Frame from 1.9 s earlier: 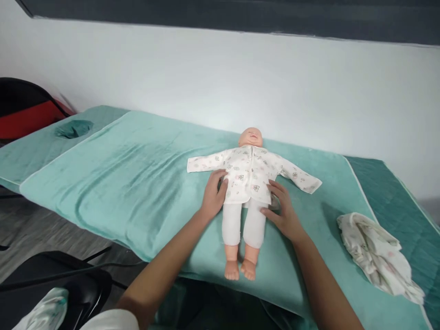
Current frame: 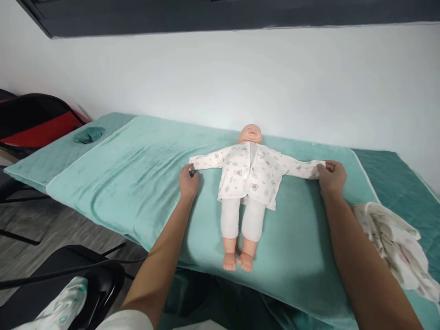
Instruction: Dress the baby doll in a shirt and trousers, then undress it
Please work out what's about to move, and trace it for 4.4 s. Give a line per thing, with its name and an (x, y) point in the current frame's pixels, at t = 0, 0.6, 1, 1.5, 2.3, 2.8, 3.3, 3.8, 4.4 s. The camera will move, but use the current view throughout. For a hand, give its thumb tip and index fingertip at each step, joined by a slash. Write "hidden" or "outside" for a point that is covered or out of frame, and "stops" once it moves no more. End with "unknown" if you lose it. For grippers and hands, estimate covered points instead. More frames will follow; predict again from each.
baby doll: (246, 189) (246, 189) (246, 189) (246, 189) (246, 189) (246, 189) (245, 186) (244, 178) (240, 176)
left hand: (196, 174)/(195, 164) (194, 174)/(195, 164) (196, 173)/(192, 161) (195, 169)/(191, 158) (188, 168)/(194, 161) (198, 174)/(202, 165) (230, 161)/(237, 164) (223, 152)/(234, 153) (199, 154)/(205, 146)
right hand: (319, 164)/(324, 161) (269, 156)/(270, 154) (254, 145)/(254, 147) (245, 161)/(247, 147) (258, 200)/(259, 188) (277, 189)/(277, 192) (268, 169)/(268, 169) (282, 161)/(274, 161) (316, 176)/(315, 170)

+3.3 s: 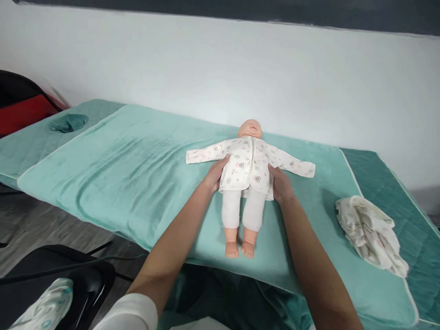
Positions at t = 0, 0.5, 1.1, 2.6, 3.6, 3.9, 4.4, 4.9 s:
baby doll: (246, 181) (247, 172) (249, 167) stops
left hand: (230, 156)/(237, 160) (223, 147)/(233, 149) (197, 149)/(203, 140) (221, 186)/(223, 174) (212, 160)/(213, 165) (205, 167)/(198, 163) (223, 172)/(217, 159) (225, 179)/(222, 162)
right hand: (267, 165)/(266, 164) (280, 157)/(272, 158) (310, 172)/(310, 166) (273, 194)/(276, 186) (285, 174)/(284, 184) (293, 180)/(297, 181) (271, 183)/(277, 175) (280, 185)/(282, 176)

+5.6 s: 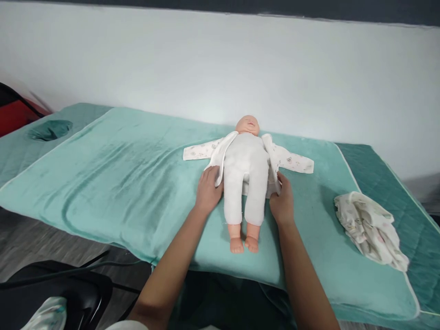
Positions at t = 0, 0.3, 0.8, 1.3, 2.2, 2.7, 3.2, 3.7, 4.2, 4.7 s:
white patterned baby shirt: (247, 159) (247, 160) (248, 160) (249, 161) (256, 197) stops
white patterned baby trousers: (369, 228) (369, 228) (369, 228) (369, 228) (369, 228) (343, 237) (293, 266) (247, 304) (247, 293) (253, 260)
left hand: (220, 183)/(220, 167) (216, 180)/(215, 171) (216, 181)/(215, 170) (222, 185)/(221, 167) (217, 196)/(222, 183) (234, 218)/(247, 212) (294, 309)/(282, 217) (180, 186)/(170, 177) (248, 224)/(226, 226) (249, 200)/(251, 189)
right hand: (274, 195)/(277, 173) (274, 196)/(277, 174) (274, 195)/(278, 173) (267, 190)/(276, 173) (336, 224)/(354, 212) (346, 217)/(346, 223) (298, 162)/(307, 165) (283, 192)/(284, 121) (263, 212)/(265, 204) (266, 163)/(263, 162)

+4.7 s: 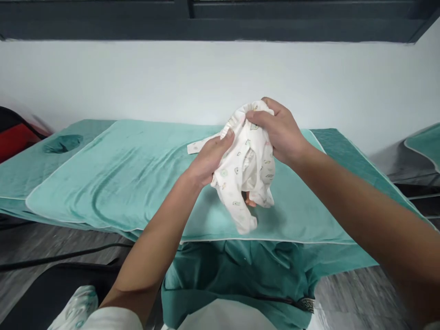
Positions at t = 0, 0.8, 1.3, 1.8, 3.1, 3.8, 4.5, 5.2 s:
white patterned baby trousers: (245, 163) (245, 168) (247, 171) (248, 173) (243, 213) (247, 201) (248, 178) (238, 168)
left hand: (239, 133)/(242, 141) (253, 153)/(251, 149) (249, 160)/(248, 159) (248, 156)/(250, 154) (256, 189)/(253, 196) (258, 197)/(261, 187) (253, 161)/(249, 160) (242, 152)/(237, 153)
right hand: (245, 114)/(245, 121) (245, 125)/(239, 134) (252, 132)/(246, 136) (250, 147)/(241, 145) (252, 199)/(248, 197) (263, 186)/(262, 183) (264, 166)/(265, 165) (236, 161)/(238, 159)

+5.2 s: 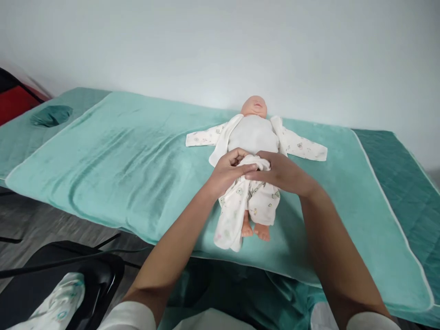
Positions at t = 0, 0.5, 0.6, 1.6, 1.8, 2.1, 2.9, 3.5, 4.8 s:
white patterned baby trousers: (247, 195) (246, 197) (247, 197) (246, 193) (246, 192) (252, 190) (262, 219) (263, 227) (252, 225)
left hand: (257, 167)/(249, 164) (246, 175)/(245, 166) (245, 173)/(243, 166) (242, 171)/(239, 165) (242, 171)/(238, 164) (250, 173)/(247, 166) (254, 220)/(250, 220) (250, 252)/(246, 249) (240, 219)/(236, 222)
right hand: (247, 179)/(250, 173) (250, 168)/(258, 169) (249, 171)/(257, 169) (243, 186)/(237, 173) (244, 182)/(240, 174) (250, 172)/(255, 168) (253, 196)/(249, 199) (254, 204)/(254, 208) (251, 210)/(251, 205)

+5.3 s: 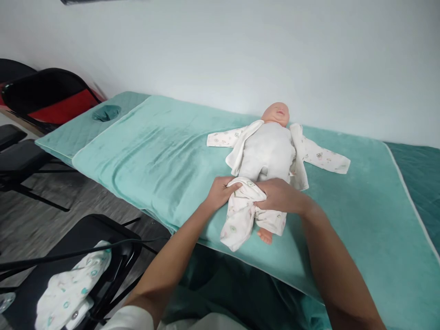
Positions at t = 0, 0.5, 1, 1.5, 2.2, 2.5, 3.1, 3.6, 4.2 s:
white patterned baby trousers: (251, 211) (256, 196) (257, 198) stops
left hand: (243, 182)/(233, 193) (250, 162)/(235, 172) (237, 158)/(239, 170) (246, 172)/(242, 174) (232, 147)/(231, 146) (213, 143)/(211, 144) (214, 150)/(216, 147) (244, 168)/(241, 169) (242, 169)/(238, 175)
right hand: (255, 202)/(256, 200) (259, 179)/(257, 180) (270, 175)/(270, 171) (279, 174)/(280, 171) (296, 166)/(300, 163) (322, 169)/(326, 163) (327, 180)/(329, 172) (288, 181)/(286, 184) (292, 178)/(289, 181)

